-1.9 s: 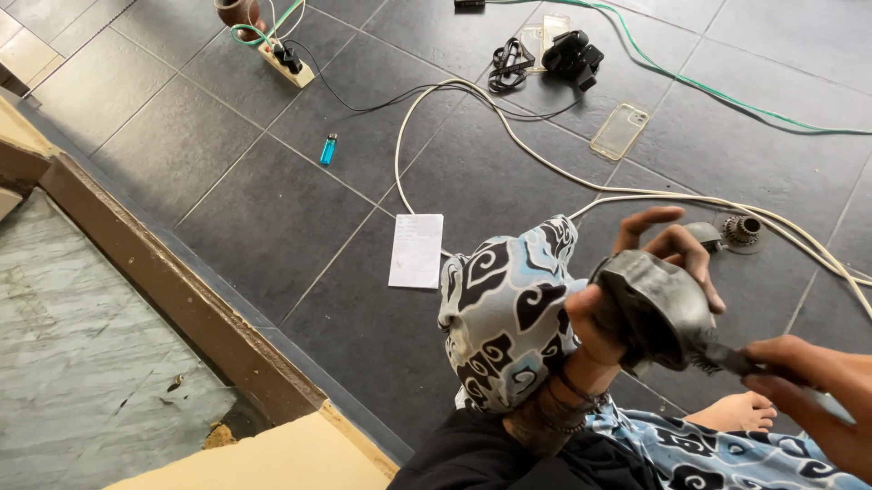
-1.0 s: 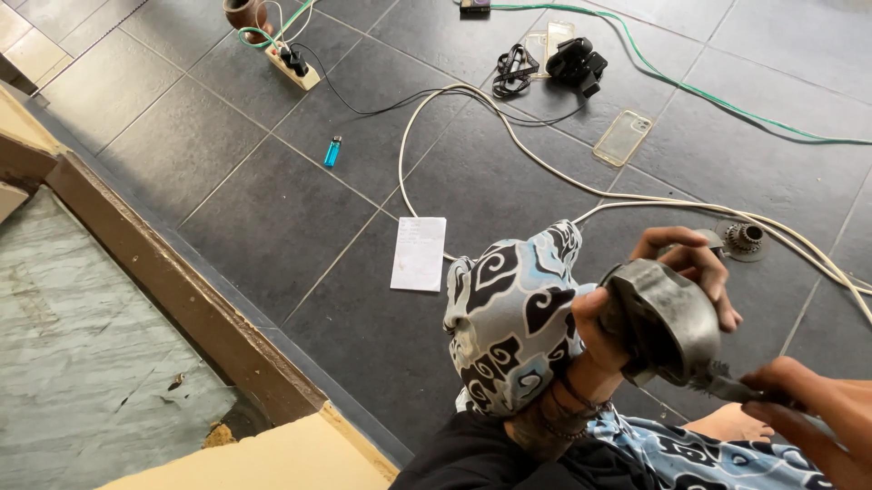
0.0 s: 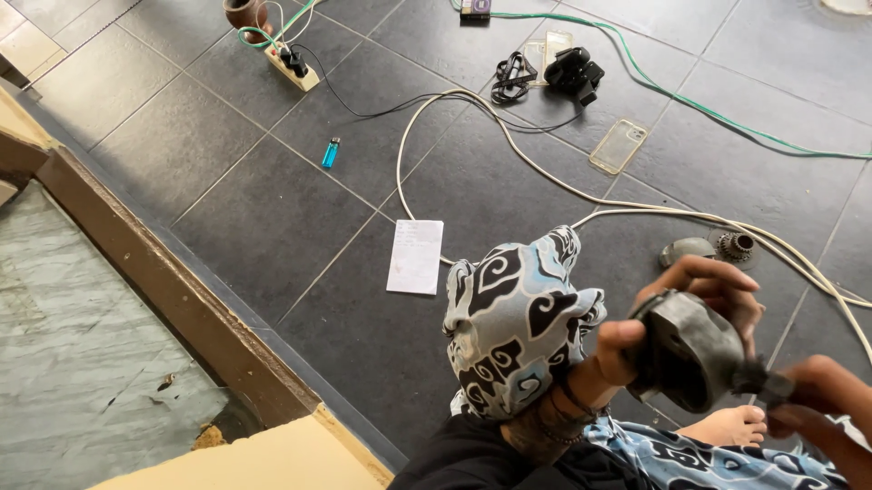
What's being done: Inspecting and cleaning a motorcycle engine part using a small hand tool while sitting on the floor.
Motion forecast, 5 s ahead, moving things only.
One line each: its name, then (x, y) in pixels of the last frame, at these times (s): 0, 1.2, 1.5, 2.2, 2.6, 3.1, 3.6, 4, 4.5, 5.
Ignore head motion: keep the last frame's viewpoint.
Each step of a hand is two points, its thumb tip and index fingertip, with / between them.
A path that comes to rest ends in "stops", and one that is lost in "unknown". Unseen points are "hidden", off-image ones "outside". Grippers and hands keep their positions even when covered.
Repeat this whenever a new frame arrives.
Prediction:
round grey metal engine part: (684, 351) (682, 332) (677, 324) (655, 320) (627, 308) (660, 302) (696, 337) (704, 343) (705, 333) (703, 332)
black-handled wire brush: (790, 395) (778, 399) (747, 396) (768, 371) (744, 356) (799, 360) (814, 345) (833, 357) (812, 354) (859, 342)
left hand: (630, 323)/(741, 285) (629, 294)/(714, 265) (621, 277)/(687, 238) (604, 278)/(668, 249) (575, 274)/(640, 239) (622, 265)/(684, 242) (657, 298)/(724, 278) (665, 305)/(730, 284) (671, 305)/(730, 279) (685, 316)/(730, 285)
right hand: (773, 408)/(766, 410) (767, 409)/(757, 392) (752, 412)/(760, 404) (734, 394)/(763, 382) (698, 371)/(738, 363) (738, 379)/(781, 370) (754, 394)/(802, 350) (731, 441)/(804, 377) (731, 442)/(814, 368) (759, 423)/(824, 354)

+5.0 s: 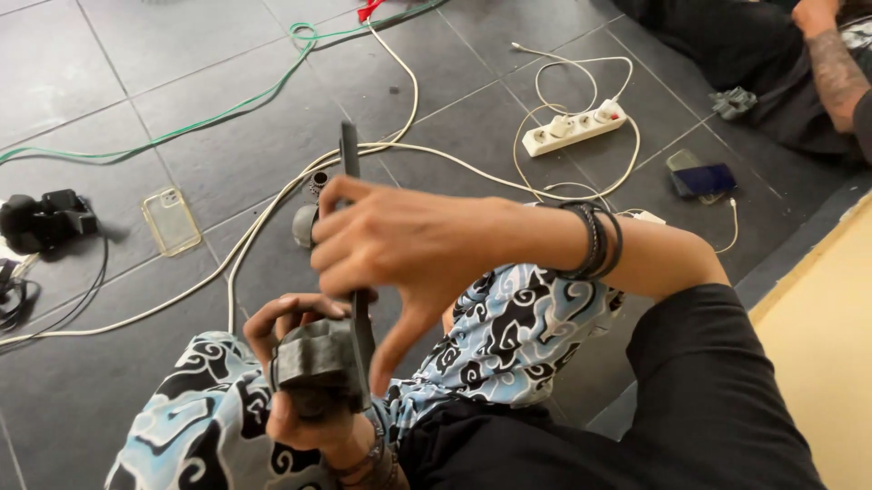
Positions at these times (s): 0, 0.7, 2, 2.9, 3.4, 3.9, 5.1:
round grey metal engine part: (317, 369) (321, 373) (346, 324) (358, 334) (361, 332) (345, 345) (322, 350)
black-handled wire brush: (357, 279) (352, 275) (417, 177) (368, 220) (371, 225) (379, 189) (403, 313)
left hand: (284, 396)/(291, 313) (292, 396)/(298, 311) (315, 324)/(333, 269) (319, 325)/(350, 295) (328, 313)/(350, 292) (294, 345)/(328, 293) (307, 378)/(320, 305)
right hand: (390, 399)/(362, 300) (387, 417)/(365, 311) (370, 338)/(390, 249) (374, 360)/(346, 272) (381, 360)/(357, 273) (352, 245)/(361, 201) (398, 326)/(401, 313)

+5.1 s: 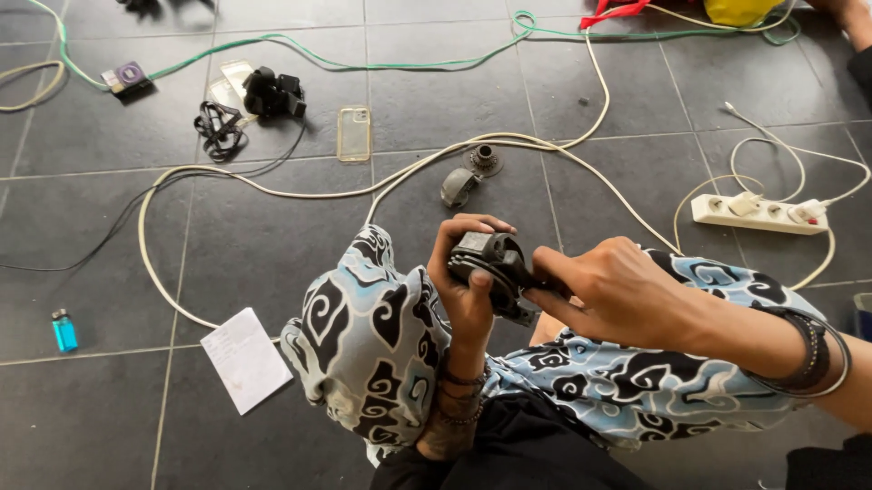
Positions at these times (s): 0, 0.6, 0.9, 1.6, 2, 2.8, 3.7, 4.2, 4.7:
round grey metal engine part: (490, 272) (501, 272) (510, 266) (502, 265) (499, 271) (500, 272) (497, 273) (494, 269) (503, 274)
black-handled wire brush: (548, 283) (555, 273) (569, 263) (574, 249) (556, 282) (526, 277) (510, 280) (507, 274) (528, 275)
left hand: (485, 284)/(494, 239) (506, 286)/(507, 237) (519, 275)/(519, 227) (514, 271)/(513, 224) (498, 292)/(505, 237) (506, 292)/(489, 253) (498, 290)/(484, 248) (498, 288)/(482, 247) (511, 288)/(494, 250)
right hand: (537, 292)/(546, 282) (549, 293)/(560, 276) (568, 279)/(577, 259) (566, 270)/(568, 250) (551, 296)/(564, 278) (524, 295)/(539, 273) (509, 291)/(531, 272) (511, 289)/(529, 266) (521, 288)/(536, 266)

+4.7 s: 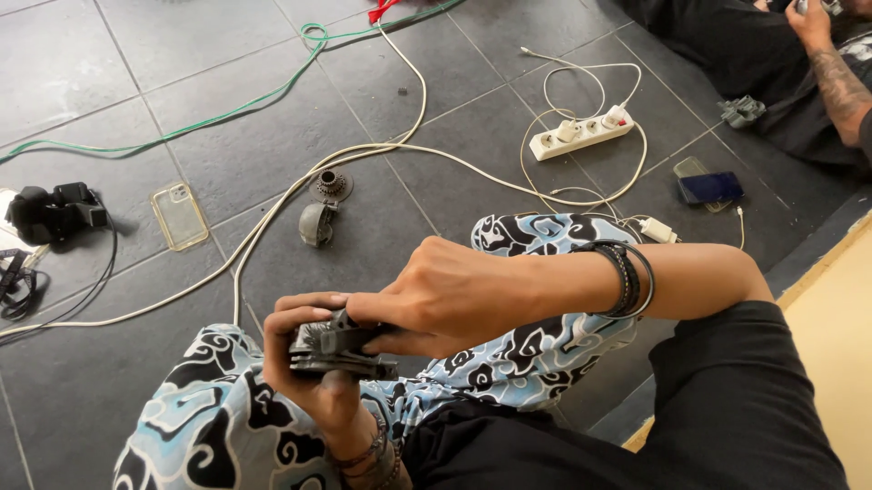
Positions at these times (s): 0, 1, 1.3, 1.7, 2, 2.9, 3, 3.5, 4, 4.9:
round grey metal engine part: (335, 350) (336, 346) (331, 347) (332, 347) (338, 348) (329, 348) (334, 349) (329, 348) (337, 343) (312, 336)
black-handled wire brush: (371, 328) (388, 316) (382, 319) (376, 322) (383, 320) (372, 327) (380, 321) (373, 327) (343, 259) (331, 266)
left hand: (338, 371)/(325, 321) (338, 375)/(325, 323) (329, 378)/(320, 323) (334, 380)/(323, 319) (339, 381)/(330, 320) (335, 362)/(319, 323) (339, 374)/(325, 322) (336, 379)/(324, 321) (332, 360)/(324, 321) (238, 371)/(280, 308)
right hand: (369, 346)/(376, 315) (375, 344)/(380, 310) (381, 349)/(386, 318) (383, 349)/(392, 317) (385, 349)/(393, 318) (383, 349)/(390, 316) (379, 350)/(385, 317) (383, 353)/(390, 320) (356, 286)/(356, 258) (341, 275)/(353, 256)

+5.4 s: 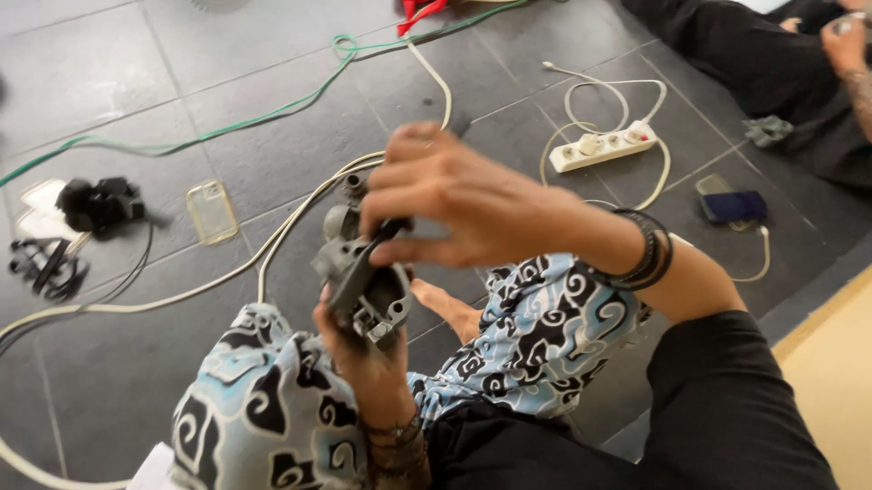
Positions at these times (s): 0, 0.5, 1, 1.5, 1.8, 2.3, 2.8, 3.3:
round grey metal engine part: (364, 291) (392, 311) (394, 314) (388, 315) (371, 311) (314, 314) (292, 326) (293, 330)
black-handled wire brush: (381, 242) (438, 207) (435, 209) (432, 198) (441, 148) (392, 266) (397, 295) (401, 263)
left hand: (319, 309)/(347, 271) (372, 297)/(388, 245) (381, 301)/(395, 259) (373, 300)/(383, 256) (346, 302)/(358, 250) (269, 317)/(270, 266) (244, 334)/(243, 287) (243, 343)/(242, 290)
right hand: (376, 267)/(379, 244) (423, 291)/(417, 234) (428, 308)/(419, 255) (420, 296)/(417, 239) (394, 244)/(411, 178) (386, 342)/(384, 293) (381, 354)/(398, 300) (375, 329)/(401, 277)

